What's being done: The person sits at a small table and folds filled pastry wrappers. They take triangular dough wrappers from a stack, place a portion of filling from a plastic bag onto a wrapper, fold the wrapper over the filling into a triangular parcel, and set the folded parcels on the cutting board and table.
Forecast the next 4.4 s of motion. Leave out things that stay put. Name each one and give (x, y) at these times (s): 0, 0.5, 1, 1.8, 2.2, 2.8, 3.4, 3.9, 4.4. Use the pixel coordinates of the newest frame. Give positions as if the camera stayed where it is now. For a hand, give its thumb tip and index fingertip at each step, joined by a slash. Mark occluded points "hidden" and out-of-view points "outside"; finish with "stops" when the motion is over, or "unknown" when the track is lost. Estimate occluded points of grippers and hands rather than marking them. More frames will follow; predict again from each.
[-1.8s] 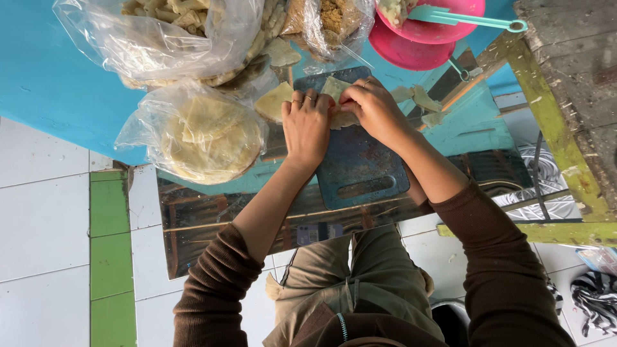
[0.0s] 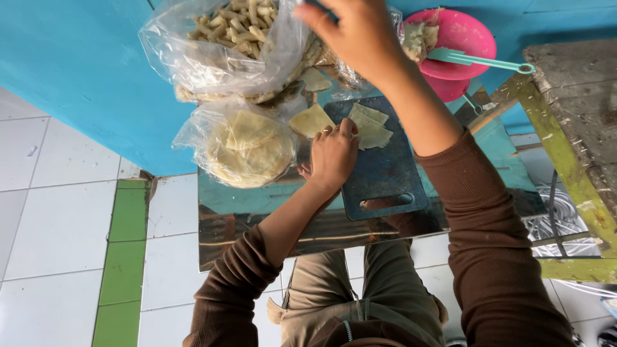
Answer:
small clear plastic spoon: hidden (370, 79) (364, 80) (378, 130) (377, 136) (374, 138) (372, 77) stops
left hand: (357, 139)/(351, 133) (358, 144)/(352, 134) (354, 142)/(352, 139) (364, 148)/(348, 129) (361, 151)/(345, 132) (358, 155)/(342, 132) (355, 149)/(352, 126) (349, 156)/(348, 138) (351, 152)/(353, 146)

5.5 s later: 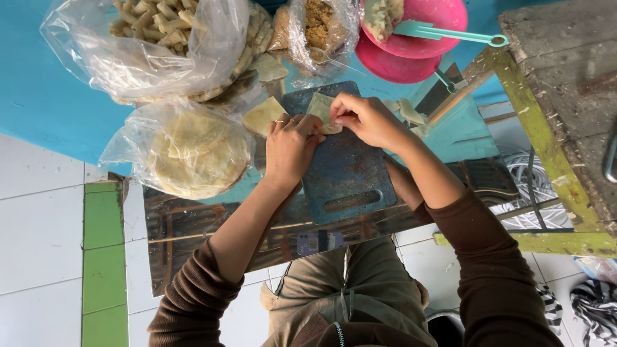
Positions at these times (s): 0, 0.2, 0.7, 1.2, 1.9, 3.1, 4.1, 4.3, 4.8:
left hand: (322, 138)/(319, 127) (323, 138)/(321, 124) (325, 133)/(326, 131) (327, 130)/(320, 127) (319, 123)/(318, 122) (322, 128)/(317, 124) (318, 127)/(313, 125) (318, 123)/(310, 123) (330, 129)/(324, 122)
right hand: (336, 122)/(337, 114) (341, 118)/(338, 108) (343, 139)/(337, 117) (337, 132)/(339, 123) (333, 124)/(333, 118) (335, 121)/(333, 118) (331, 123)/(332, 117) (334, 122)/(333, 119) (343, 118)/(342, 113)

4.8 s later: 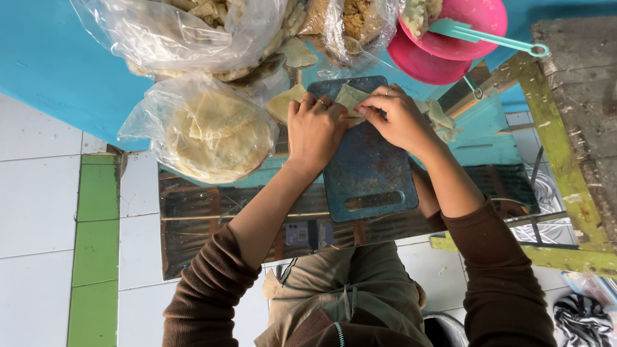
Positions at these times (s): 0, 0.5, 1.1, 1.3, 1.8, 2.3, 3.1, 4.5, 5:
dough wrapper for a filled roll: (353, 110) (351, 107) (348, 101) (349, 96) (373, 84) hidden hidden hidden hidden
dough wrapper for a filled roll: hidden hidden hidden hidden (357, 110) (357, 110) (351, 105) (351, 106) (328, 118)
thin triangular dough wrapper: hidden hidden hidden hidden (368, 98) (368, 98) (363, 85) (350, 84) (389, 61)
left hand: (348, 123)/(342, 115) (341, 113)/(339, 112) (337, 119)/(330, 104) (337, 120)/(329, 109) (338, 116)/(332, 107) (346, 108)/(341, 101) (335, 111)/(334, 100) (346, 111)/(336, 103) (315, 106)/(320, 107)
right hand: (361, 113)/(361, 108) (361, 110)/(361, 105) (372, 110)/(351, 98) (364, 103)/(352, 89) (388, 78)/(389, 63) outside (369, 70)/(362, 65) (352, 74)/(346, 74) (383, 51)/(379, 49)

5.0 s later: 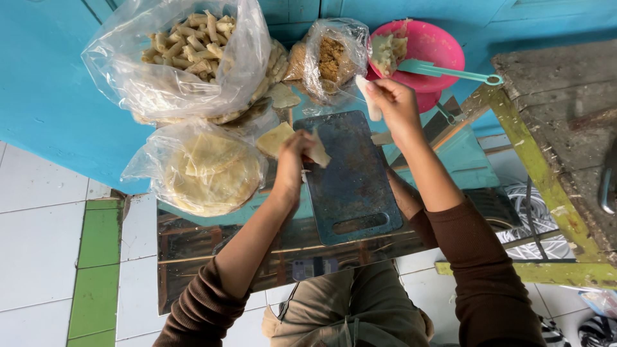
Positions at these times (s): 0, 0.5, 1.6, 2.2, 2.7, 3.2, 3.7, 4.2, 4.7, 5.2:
dough wrapper for a filled roll: (317, 151) (308, 151) (345, 165) stops
thin triangular dough wrapper: (368, 97) (327, 142) (340, 131) stops
small clear plastic spoon: (344, 93) (344, 93) (344, 93) (337, 89) (337, 89) (340, 85) (365, 117) (360, 166) (363, 163) (340, 76)
left hand: (305, 141)/(310, 142) (302, 141)/(300, 141) (327, 167)/(316, 150) (329, 168)/(318, 153) (329, 169)/(319, 154) (330, 169)/(319, 154) (343, 177)/(324, 153) (352, 177)/(327, 152) (352, 178)/(327, 153) (332, 171)/(325, 154)
right hand: (362, 89)/(359, 88) (336, 124)/(327, 124) (344, 96)/(350, 86) (336, 88)/(338, 84) (340, 87)/(341, 83) (339, 84)/(341, 79) (384, 129)/(381, 124) (383, 172)/(381, 164) (385, 171)/(384, 162) (345, 66)/(351, 57)

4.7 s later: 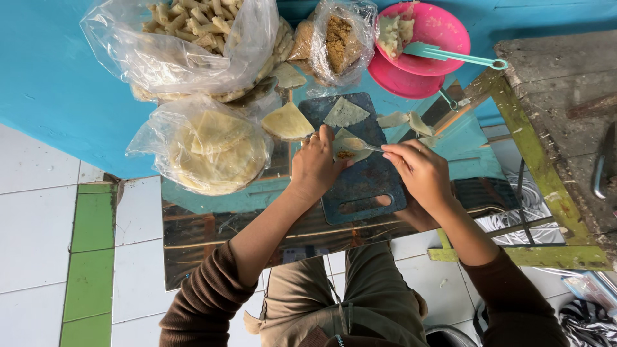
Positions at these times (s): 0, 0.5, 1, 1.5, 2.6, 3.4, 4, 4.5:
small clear plastic spoon: (366, 147) (345, 58) (348, 76) stops
left hand: (352, 163)/(328, 138) (333, 155)/(326, 138) (338, 163)/(329, 139) (335, 168)/(335, 156) (330, 160)/(327, 154) (335, 164)/(332, 156) (336, 149)/(326, 147) (339, 151)/(331, 149)
right hand: (386, 156)/(386, 146) (349, 48)/(355, 39) (361, 152)/(372, 143) (347, 149)/(351, 142) (341, 167)/(344, 158) (343, 156)/(349, 150) (344, 151)/(347, 144) (346, 150)/(350, 145)

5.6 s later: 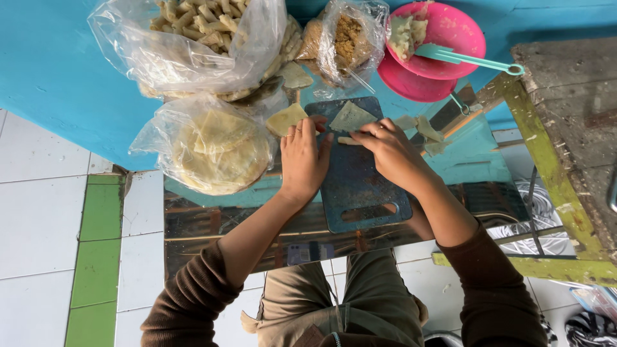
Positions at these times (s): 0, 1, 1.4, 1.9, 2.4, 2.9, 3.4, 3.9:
dough wrapper for a filled roll: (348, 141) (345, 126) (347, 130) (349, 129) (351, 132) (354, 138) (355, 138) (339, 119)
left hand: (330, 137)/(323, 122) (347, 129)/(349, 122) (349, 131)/(352, 126) (347, 129)/(353, 129) (350, 133)/(353, 126) (354, 139)/(356, 132) (355, 139)/(358, 133) (336, 125)/(338, 116)
right hand: (373, 146)/(352, 133) (356, 132)/(356, 118) (363, 127)/(363, 117) (381, 127)/(360, 119) (423, 57)/(409, 50) (415, 67)/(401, 53) (416, 71)/(397, 64) (369, 119)/(352, 117)

